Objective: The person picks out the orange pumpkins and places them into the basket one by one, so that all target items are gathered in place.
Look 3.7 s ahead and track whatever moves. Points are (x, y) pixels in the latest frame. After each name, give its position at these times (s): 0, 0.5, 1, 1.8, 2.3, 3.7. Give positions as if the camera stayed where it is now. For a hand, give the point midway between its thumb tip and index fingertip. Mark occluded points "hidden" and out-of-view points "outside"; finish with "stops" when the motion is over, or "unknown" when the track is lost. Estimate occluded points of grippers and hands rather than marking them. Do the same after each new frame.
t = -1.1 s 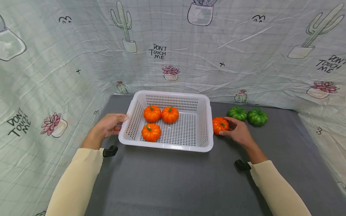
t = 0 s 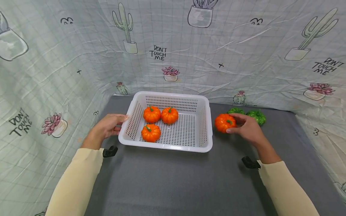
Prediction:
orange pumpkin: (225, 124) (223, 122) (219, 120) (204, 120) (194, 120) (170, 131)
right hand: (227, 123) (225, 121) (221, 119) (206, 120) (195, 119) (169, 128)

